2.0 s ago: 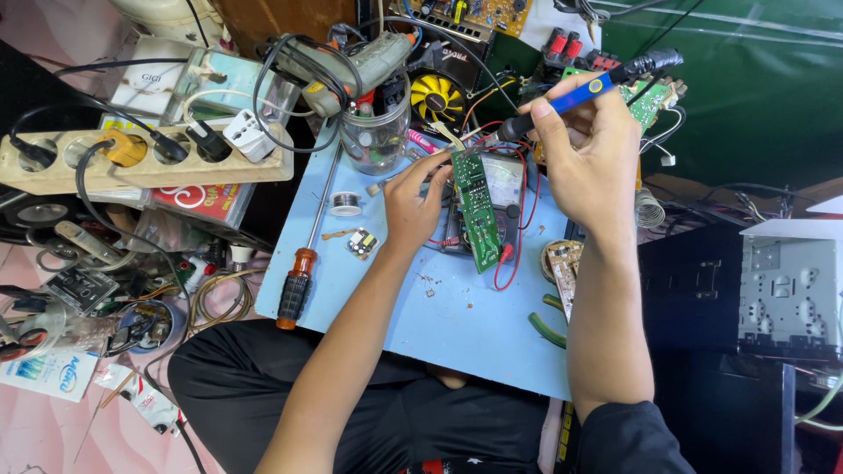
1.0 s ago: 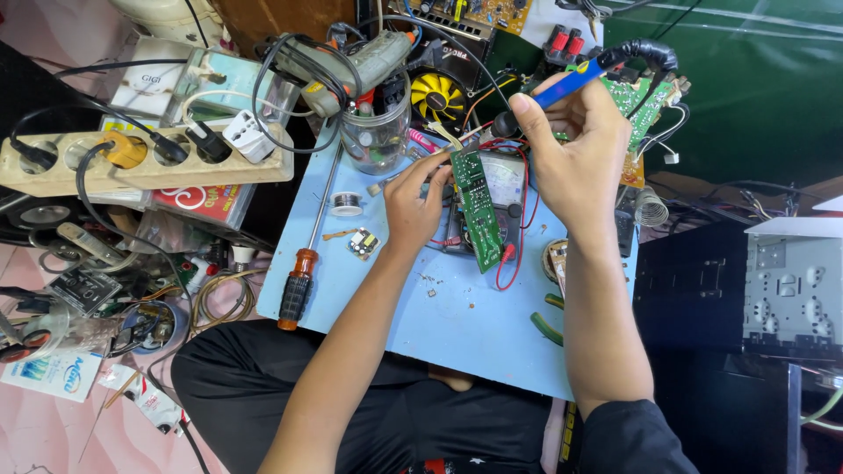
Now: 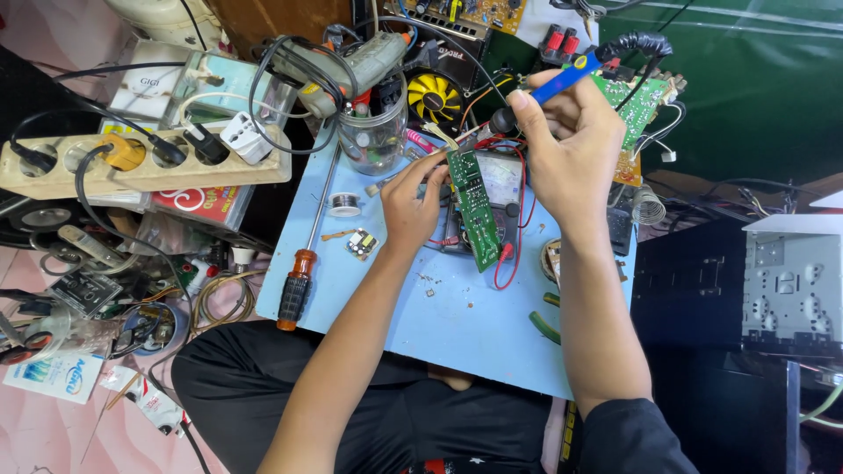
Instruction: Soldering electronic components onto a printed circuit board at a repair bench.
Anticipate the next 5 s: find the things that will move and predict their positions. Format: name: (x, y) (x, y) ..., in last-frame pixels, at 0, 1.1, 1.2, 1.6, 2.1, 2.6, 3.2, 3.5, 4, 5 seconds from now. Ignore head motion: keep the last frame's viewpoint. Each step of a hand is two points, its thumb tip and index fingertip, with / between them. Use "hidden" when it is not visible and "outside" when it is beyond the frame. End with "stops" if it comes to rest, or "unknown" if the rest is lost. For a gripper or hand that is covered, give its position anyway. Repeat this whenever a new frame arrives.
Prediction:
right hand: (514, 92)/(529, 85) (556, 78)/(545, 88) (556, 77)/(543, 89) (555, 77)/(542, 90) (554, 77)/(539, 89) (550, 81)/(535, 93) (562, 80)/(534, 98) stops

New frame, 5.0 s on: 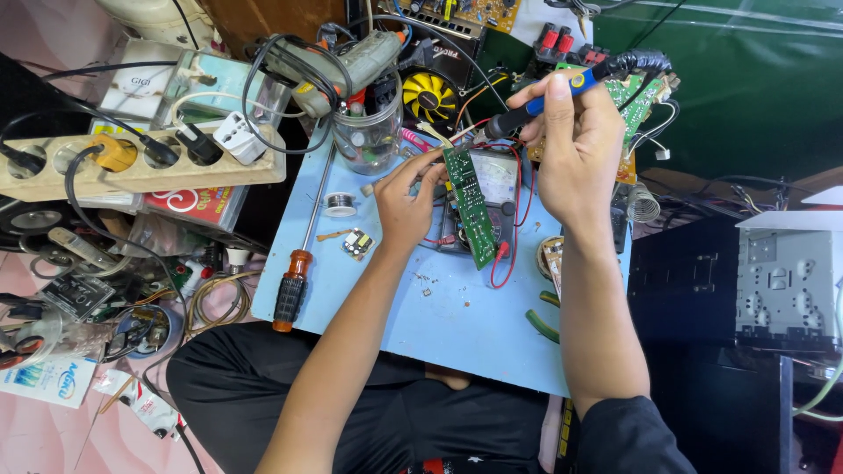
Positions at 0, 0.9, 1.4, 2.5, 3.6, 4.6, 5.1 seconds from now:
right hand: (558, 80)/(534, 96) (552, 75)/(540, 85) (546, 76)/(538, 89) (556, 74)/(546, 85) (545, 77)/(534, 92) (556, 78)/(537, 90) (532, 84)/(541, 102)

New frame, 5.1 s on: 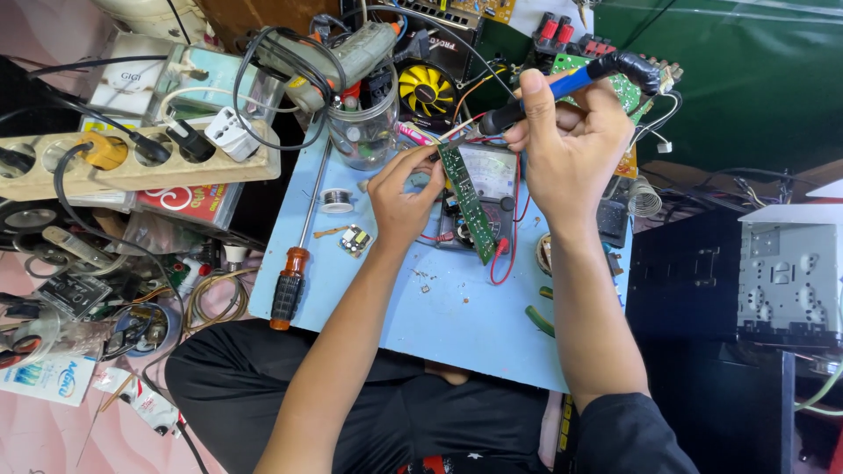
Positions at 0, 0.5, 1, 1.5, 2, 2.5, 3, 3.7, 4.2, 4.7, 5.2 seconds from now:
right hand: (530, 76)/(539, 95) (533, 72)/(541, 99) (533, 73)/(531, 93) (533, 72)/(529, 91) (529, 72)/(527, 89) (539, 69)/(536, 85) (541, 66)/(537, 85) (543, 69)/(542, 93) (543, 72)/(541, 95) (541, 72)/(540, 96) (547, 70)/(540, 96)

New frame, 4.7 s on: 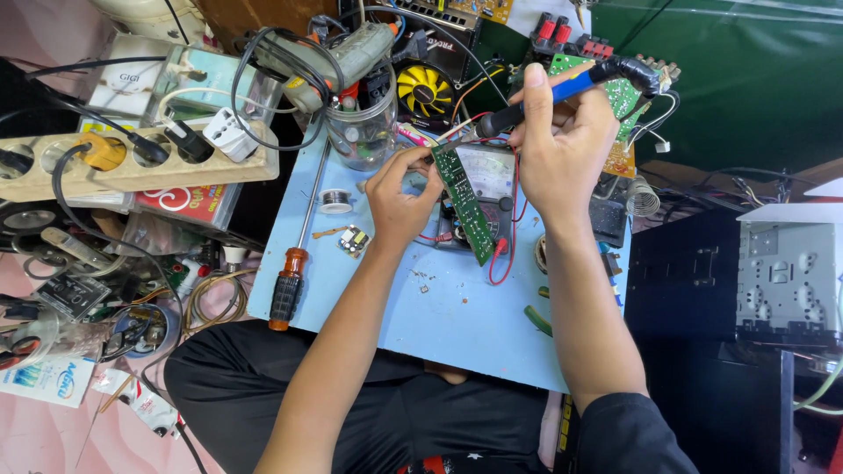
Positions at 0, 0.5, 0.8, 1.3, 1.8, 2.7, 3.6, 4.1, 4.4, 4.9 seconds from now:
right hand: (537, 71)/(537, 96) (544, 69)/(537, 95) (547, 69)/(540, 90) (551, 68)/(538, 89) (550, 67)/(537, 85) (557, 65)/(548, 78) (560, 69)/(555, 72) (549, 71)/(545, 77) (557, 73)/(552, 79) (555, 77)/(545, 83)

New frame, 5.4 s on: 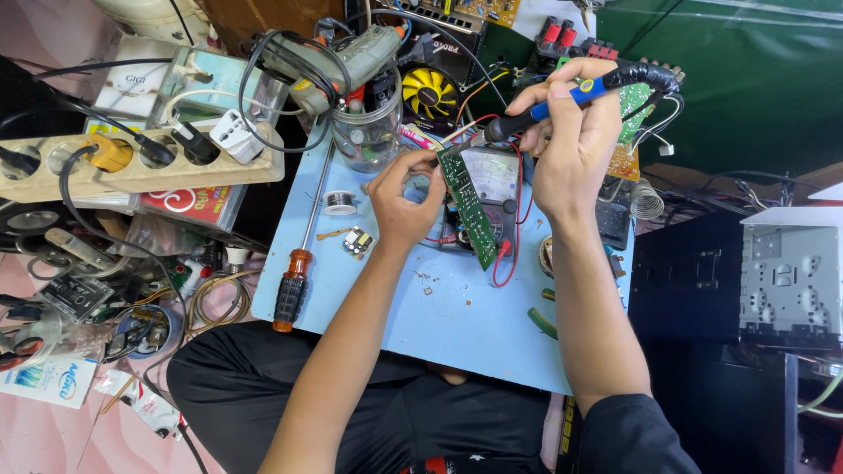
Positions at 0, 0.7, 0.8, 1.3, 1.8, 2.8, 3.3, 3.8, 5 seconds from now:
blue-handled soldering iron: (539, 111) (545, 109) (547, 107) (548, 105) (542, 109) (537, 95) (537, 96) (531, 96) (575, 81)
right hand: (564, 82)/(555, 83) (572, 79)/(563, 80) (574, 79)/(565, 80) (573, 80)/(566, 78) (566, 83)/(557, 81) (548, 73)/(533, 73) (554, 74)/(531, 78) (543, 77)/(522, 78) (598, 56)/(579, 66)

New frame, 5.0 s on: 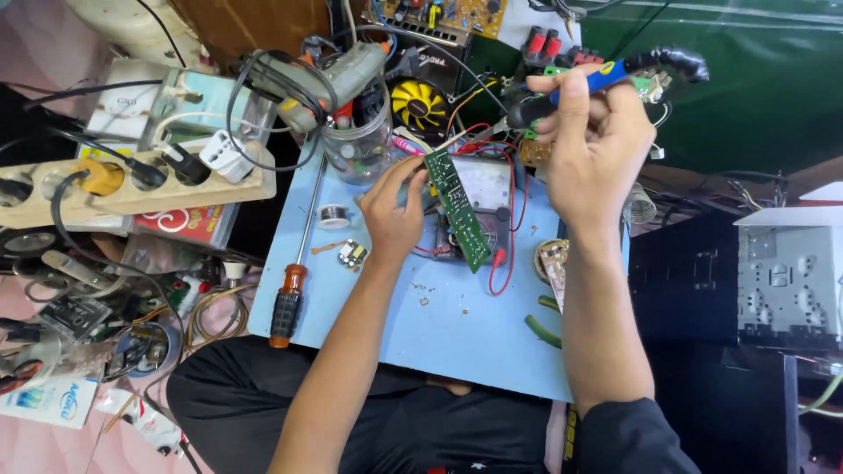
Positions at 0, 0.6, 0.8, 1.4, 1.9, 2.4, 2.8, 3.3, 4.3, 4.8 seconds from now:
blue-handled soldering iron: (557, 96) (521, 112) stops
right hand: (578, 72)/(561, 81) (539, 92)/(518, 103) (539, 92)/(519, 102) (533, 90)/(517, 100) (529, 86)/(520, 96) (530, 88)/(518, 95) (528, 89)/(517, 96) (516, 91)/(515, 96) (500, 103)/(510, 97) (504, 103)/(513, 96)

